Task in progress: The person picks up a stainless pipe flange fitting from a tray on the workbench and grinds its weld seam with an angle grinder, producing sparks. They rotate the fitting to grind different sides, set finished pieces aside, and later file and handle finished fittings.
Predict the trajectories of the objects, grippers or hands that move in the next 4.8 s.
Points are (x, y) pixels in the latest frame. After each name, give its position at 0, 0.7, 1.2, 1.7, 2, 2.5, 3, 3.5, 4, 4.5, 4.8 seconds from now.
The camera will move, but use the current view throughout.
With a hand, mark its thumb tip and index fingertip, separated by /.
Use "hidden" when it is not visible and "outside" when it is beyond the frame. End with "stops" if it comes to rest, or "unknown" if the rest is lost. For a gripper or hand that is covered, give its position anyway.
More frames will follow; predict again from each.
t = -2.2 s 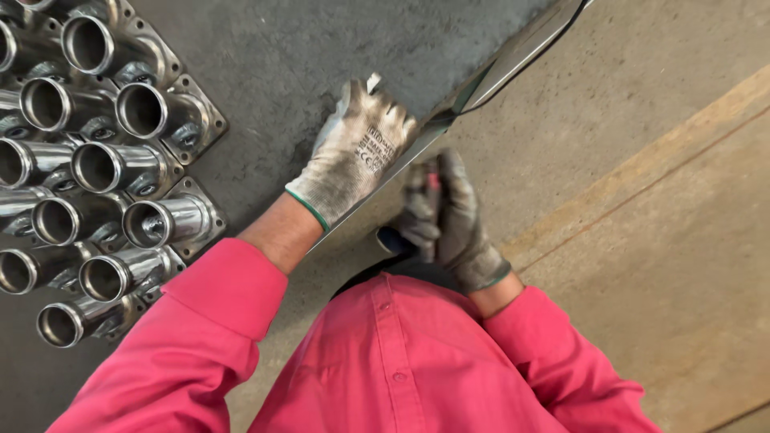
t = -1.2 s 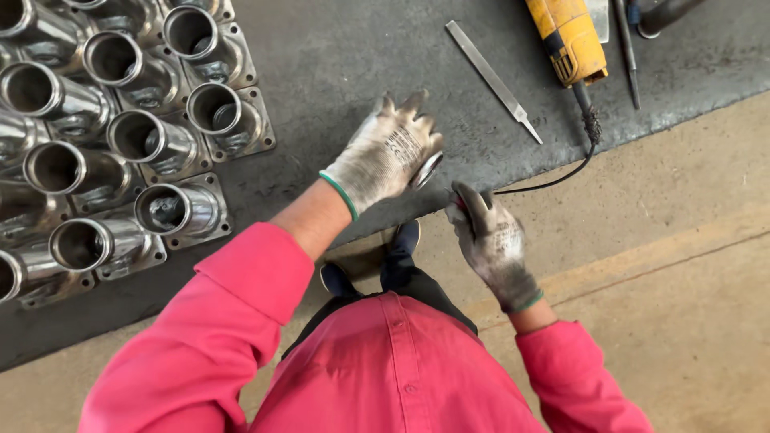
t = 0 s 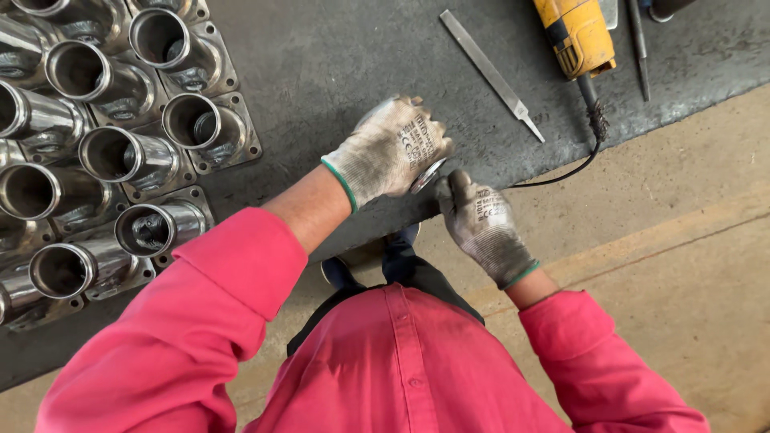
stainless pipe flange fitting: (415, 159) (413, 157) (407, 162) (390, 170) (360, 158) (385, 142) (374, 152) (363, 154) (355, 161) (357, 191) (357, 192)
red-handled deburring tool: (448, 188) (467, 213) (437, 197) (464, 220) (459, 251) (438, 200) (425, 167) (429, 191) (434, 218) (409, 215) hidden
left hand: (412, 175)/(426, 152) (413, 170)/(419, 155) (412, 184)/(417, 154) (395, 187)/(407, 137) (370, 203)/(381, 127) (387, 160)/(404, 138) (387, 174)/(394, 139) (388, 184)/(396, 140) (378, 179)/(383, 152) (366, 212)/(373, 179) (371, 218)/(375, 187)
right hand: (440, 189)/(451, 186) (462, 199)/(456, 198) (431, 195)/(442, 193) (483, 190)/(448, 229) (466, 215)/(441, 227) (426, 202)/(438, 191) (419, 169)/(433, 151) (407, 193)/(422, 187) (439, 189)/(420, 201) (402, 220)/(410, 206) (402, 212)/(415, 201)

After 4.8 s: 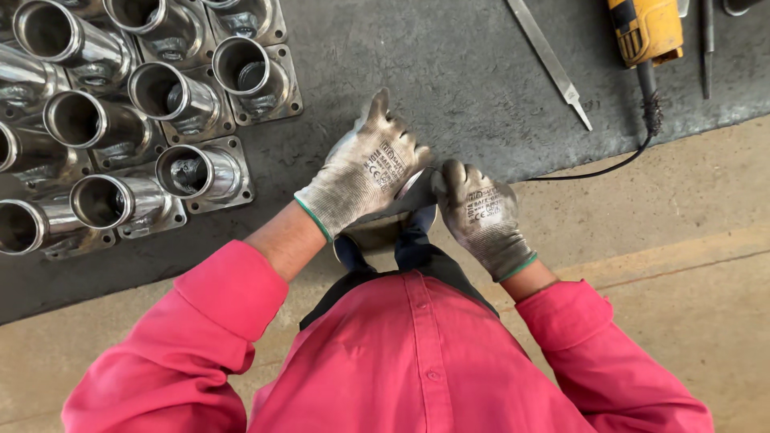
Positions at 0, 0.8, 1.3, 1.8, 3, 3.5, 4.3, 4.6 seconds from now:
stainless pipe flange fitting: (391, 159) (387, 159) (380, 163) (383, 157) (395, 163) (388, 156) (386, 165) (374, 146)
red-handled deburring tool: hidden hidden hidden (443, 218) hidden (449, 234) (445, 210) (400, 236)
left hand: (403, 186)/(409, 155) (401, 180)/(399, 147) (406, 183)/(400, 150) (399, 183)/(398, 150) (407, 175)/(406, 152) (406, 180)/(404, 148) (396, 180)/(400, 146) (382, 164)/(387, 123)
right hand: (434, 183)/(448, 174) (433, 204)/(440, 198) (423, 188)/(440, 187) (436, 192)/(425, 223) (427, 194)/(443, 190) (439, 202)/(429, 211) (421, 204)/(404, 176) (382, 232)/(390, 168)

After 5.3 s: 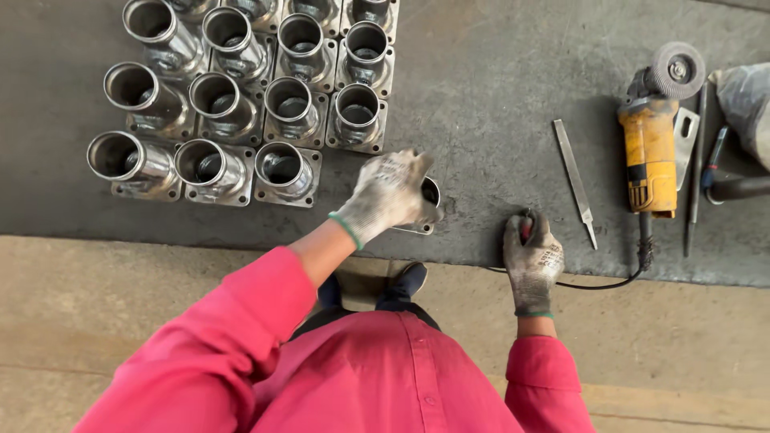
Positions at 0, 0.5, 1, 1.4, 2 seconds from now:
stainless pipe flange fitting: (419, 202) (415, 205) (439, 192) (471, 112) outside
red-handled deburring tool: (526, 229) (529, 231) (558, 220) (534, 226) (534, 222)
left hand: (434, 215)/(419, 166) (410, 193)/(406, 169) (428, 224)/(453, 163) (456, 126)/(494, 94) (484, 29)/outside
right hand: (513, 220)/(527, 214) (516, 219)/(530, 215) (548, 212)/(557, 209) (526, 218)/(546, 204) (528, 214)/(547, 204)

